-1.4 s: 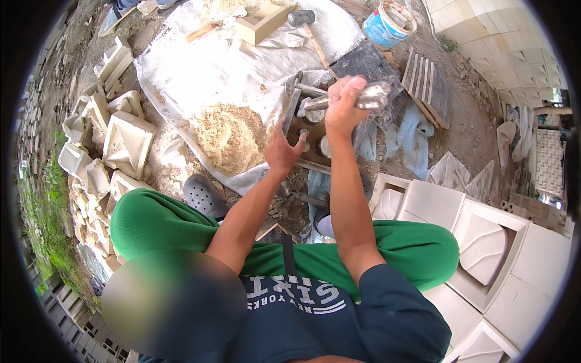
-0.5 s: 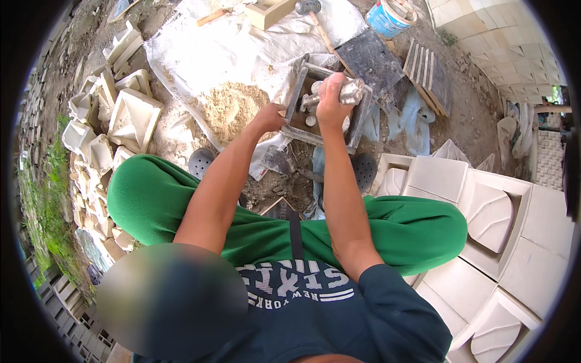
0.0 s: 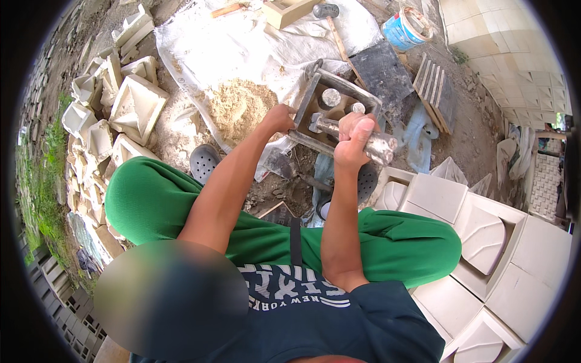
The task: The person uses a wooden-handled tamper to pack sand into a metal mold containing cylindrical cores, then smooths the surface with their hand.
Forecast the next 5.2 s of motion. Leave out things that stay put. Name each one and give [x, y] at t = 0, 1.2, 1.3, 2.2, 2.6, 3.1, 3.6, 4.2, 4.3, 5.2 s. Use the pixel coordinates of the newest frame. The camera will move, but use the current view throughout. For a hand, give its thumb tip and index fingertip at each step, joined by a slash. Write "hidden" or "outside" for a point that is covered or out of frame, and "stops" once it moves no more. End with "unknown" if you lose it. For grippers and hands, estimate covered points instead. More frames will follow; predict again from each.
metal tamper rod: [352, 135] [347, 125] [353, 135] [354, 135] [347, 122] [349, 121] [354, 127] [348, 126] [354, 135] [346, 125]
left hand: [293, 126]/[296, 114] [292, 127]/[295, 117] [292, 130]/[294, 119] [293, 127]/[289, 123] stops
right hand: [369, 122]/[351, 135] [373, 111]/[353, 120] [380, 126]/[359, 131] [380, 132]/[358, 134] [370, 111]/[351, 118] [375, 113]/[354, 116] [382, 123]/[360, 125] [371, 113]/[351, 120] [385, 131]/[361, 131] [381, 127]/[358, 125]

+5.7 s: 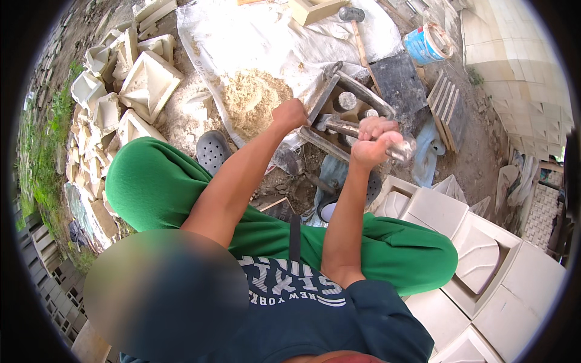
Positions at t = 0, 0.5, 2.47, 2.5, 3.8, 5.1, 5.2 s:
metal tamper rod: [365, 134] [366, 140] [394, 118] [397, 119] [391, 144] stops
left hand: [305, 125]/[302, 119] [305, 125]/[302, 120] [330, 132]/[335, 113] stops
right hand: [400, 137]/[375, 133] [395, 140]/[371, 138] [429, 129]/[394, 110] [432, 135]/[396, 113] [403, 128]/[396, 138] [402, 132]/[392, 148] [395, 128]/[387, 143]

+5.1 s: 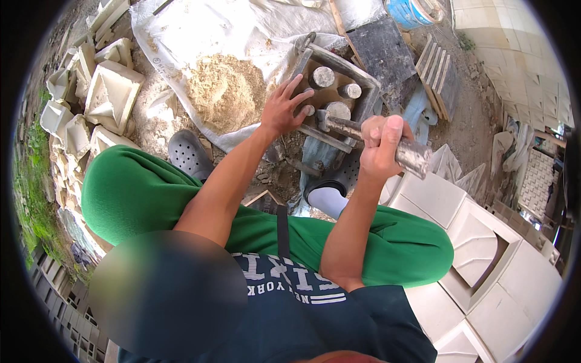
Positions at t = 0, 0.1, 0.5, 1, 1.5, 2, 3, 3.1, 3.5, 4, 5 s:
metal tamper rod: [370, 136] [374, 133] [368, 122] [381, 128] [372, 100] [372, 105] [368, 98] [380, 109] [377, 108] [388, 100] [405, 91]
right hand: [392, 119]/[380, 138] [384, 112]/[375, 131] [384, 96]/[376, 111] [394, 107]/[387, 127] [392, 75]/[386, 92] [383, 81]/[380, 100] [384, 75]/[379, 93] [394, 89]/[392, 109] [388, 84]/[386, 103] [408, 76]/[405, 94] [417, 65]/[413, 78]

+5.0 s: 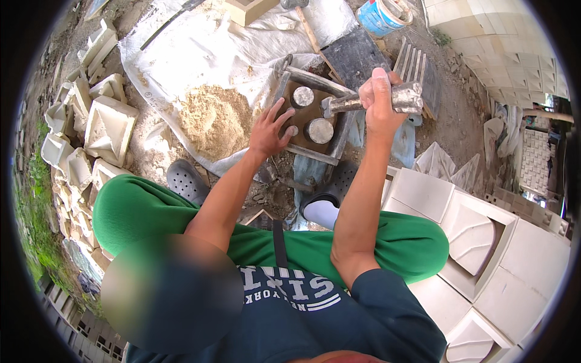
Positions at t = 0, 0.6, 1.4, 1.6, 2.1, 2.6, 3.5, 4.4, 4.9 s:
metal tamper rod: [370, 101] [386, 128] [384, 128] [390, 128] [387, 122] [377, 142] [372, 163] [357, 160] [342, 163]
left hand: [292, 129]/[293, 111] [290, 130]/[291, 112] [294, 132]/[291, 110] [296, 131]/[292, 110] [292, 133]/[290, 111] [295, 130]/[292, 108] [272, 120]/[268, 111] [275, 111]/[272, 108] [276, 109]/[273, 107]
right hand: [377, 75]/[377, 87] [395, 108]/[392, 125] [392, 105]/[388, 114] [402, 106]/[398, 117] [402, 99]/[400, 114] [390, 119]/[389, 132] [403, 144]/[397, 150] [373, 154]/[361, 165] [345, 159]/[346, 174]

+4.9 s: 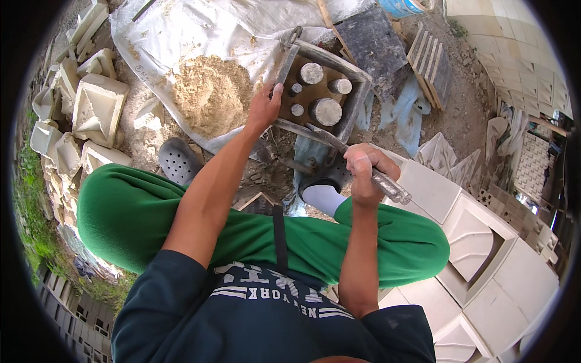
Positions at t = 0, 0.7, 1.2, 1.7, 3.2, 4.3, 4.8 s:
metal tamper rod: [355, 160] [348, 161] [343, 151] [326, 145] [311, 152] [297, 169] [288, 175]
left hand: [280, 86]/[277, 82] [278, 89]/[275, 86] [277, 87]/[276, 89] [263, 86]/[272, 89] stops
right hand: [359, 156]/[358, 172] [355, 156]/[353, 171] [345, 147]/[348, 164] [325, 137]/[328, 155] [302, 155]/[310, 169] [279, 177]/[293, 190] [263, 193]/[282, 202]

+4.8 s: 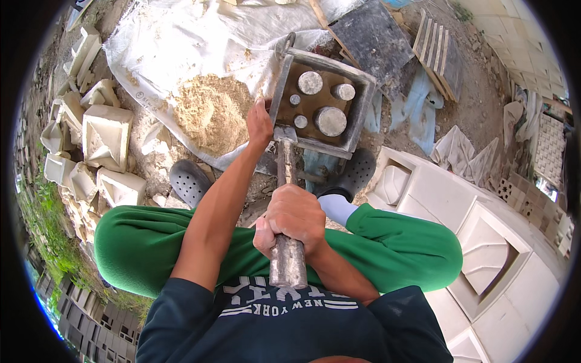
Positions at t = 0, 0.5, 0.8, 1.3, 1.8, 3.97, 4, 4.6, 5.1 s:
metal tamper rod: [287, 200] [291, 198] [328, 195] [320, 200] [326, 180] [349, 176] [348, 175] [348, 177] [342, 179]
left hand: [260, 98]/[272, 100] [265, 99]/[274, 100] [274, 97]/[274, 99] [303, 119]/[279, 91] [304, 118]/[283, 90] [304, 117]/[282, 95] stops
right hand: [263, 219]/[282, 228] [271, 215]/[285, 223] [324, 211]/[333, 224] [305, 207]/[315, 220] [314, 180]/[323, 193] [373, 185]/[369, 198] [373, 185]/[368, 198] [360, 179]/[358, 191] [351, 181]/[349, 193]

